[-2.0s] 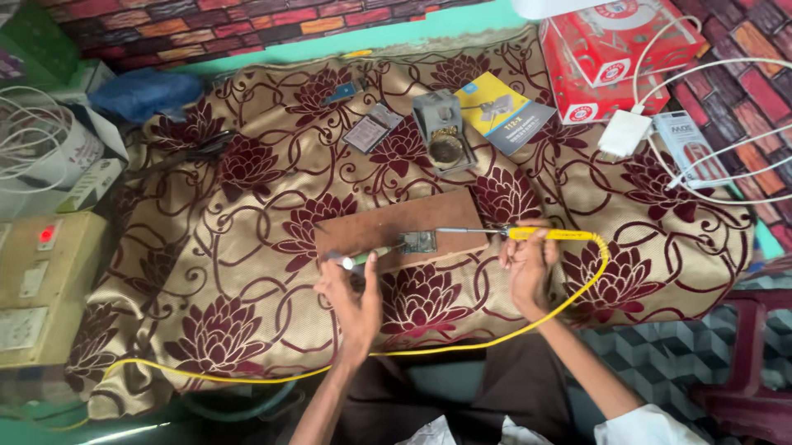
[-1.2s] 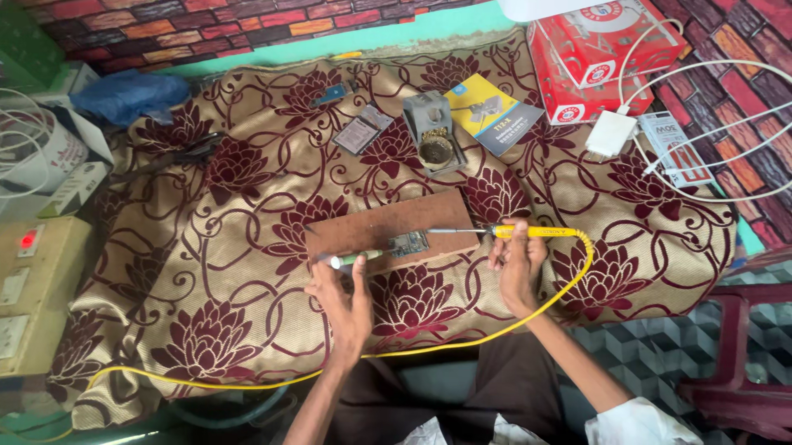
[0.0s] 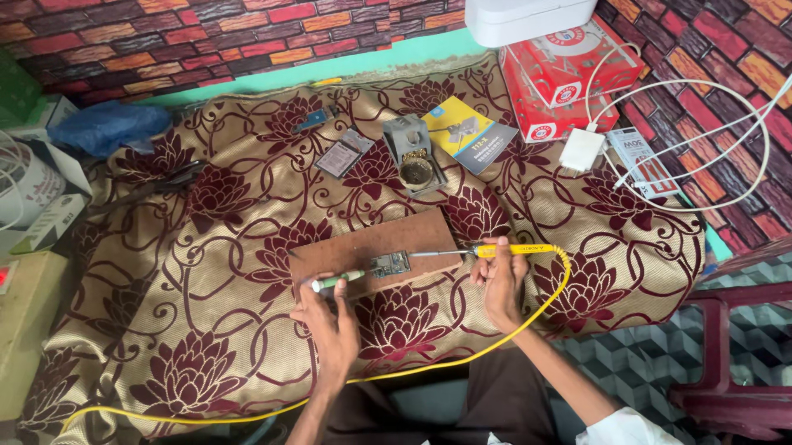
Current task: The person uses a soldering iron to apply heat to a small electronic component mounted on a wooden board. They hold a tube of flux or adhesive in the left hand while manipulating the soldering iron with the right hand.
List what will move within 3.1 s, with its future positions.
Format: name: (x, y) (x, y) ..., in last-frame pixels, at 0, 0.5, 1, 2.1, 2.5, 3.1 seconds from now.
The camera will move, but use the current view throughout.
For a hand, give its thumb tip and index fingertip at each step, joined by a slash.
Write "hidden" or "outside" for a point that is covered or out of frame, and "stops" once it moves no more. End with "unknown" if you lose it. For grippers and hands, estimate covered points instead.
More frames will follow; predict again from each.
yellow soldering iron: (491, 251) (488, 248) (492, 248) (490, 247) (491, 249) (473, 227)
right hand: (504, 240)/(483, 245) (499, 238)/(480, 242) (503, 239)/(484, 244) (499, 238)/(484, 246) (498, 238)/(485, 247) (472, 214)/(475, 231)

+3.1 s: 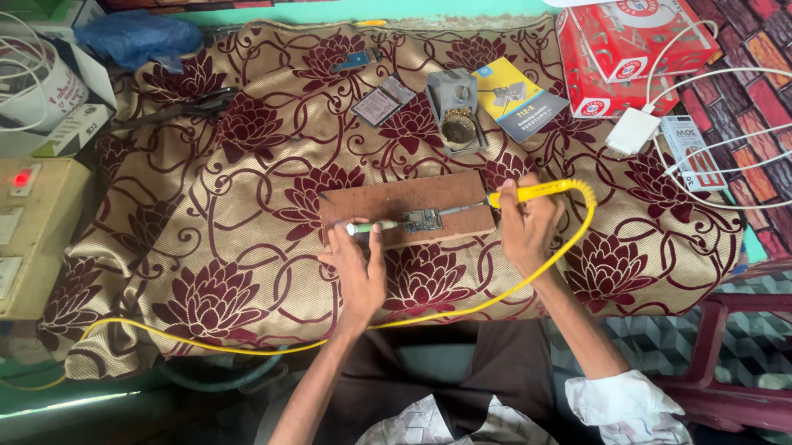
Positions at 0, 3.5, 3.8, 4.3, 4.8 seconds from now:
yellow soldering iron: (505, 198) (510, 215) (517, 216) stops
left hand: (375, 234)/(365, 224) outside (401, 280)/(412, 262) (366, 245)/(357, 224) (363, 203)/(356, 200)
right hand: (507, 184)/(506, 202) (529, 206)/(503, 206) (542, 203)/(514, 206) stops

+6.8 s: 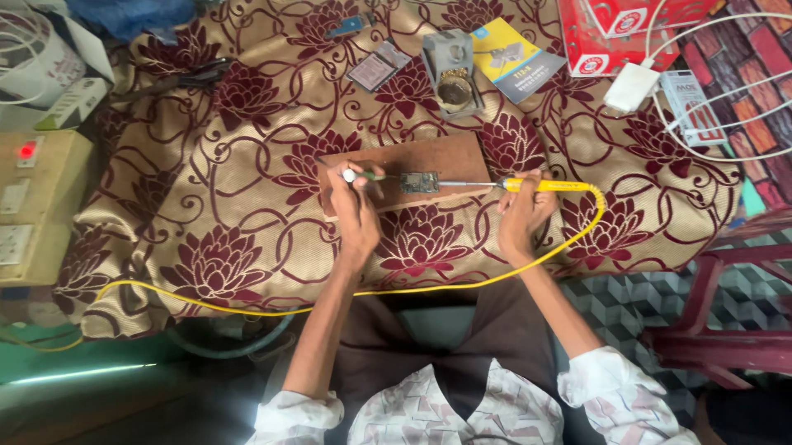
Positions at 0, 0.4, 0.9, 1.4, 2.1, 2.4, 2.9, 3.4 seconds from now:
yellow soldering iron: (519, 184) (515, 185) (515, 185) (509, 188) (507, 188) (505, 188) (499, 183) (473, 155)
small green and white screwdriver: (366, 176) (360, 175) (367, 176) (362, 178) (366, 180) (364, 178) (327, 159) (333, 162)
left hand: (358, 171)/(366, 172) (345, 168)/(359, 167) (351, 170)/(362, 170) (361, 171)/(357, 169) (361, 169)/(359, 162) (357, 166)/(357, 162) (316, 196)/(343, 166) (471, 174)/(474, 148)
right hand: (534, 168)/(518, 178) (531, 166)/(516, 177) (528, 169)/(513, 181) (520, 172)/(507, 183) (522, 169)/(503, 180) (517, 170)/(501, 178) (505, 169)/(495, 178) (448, 179)/(461, 182)

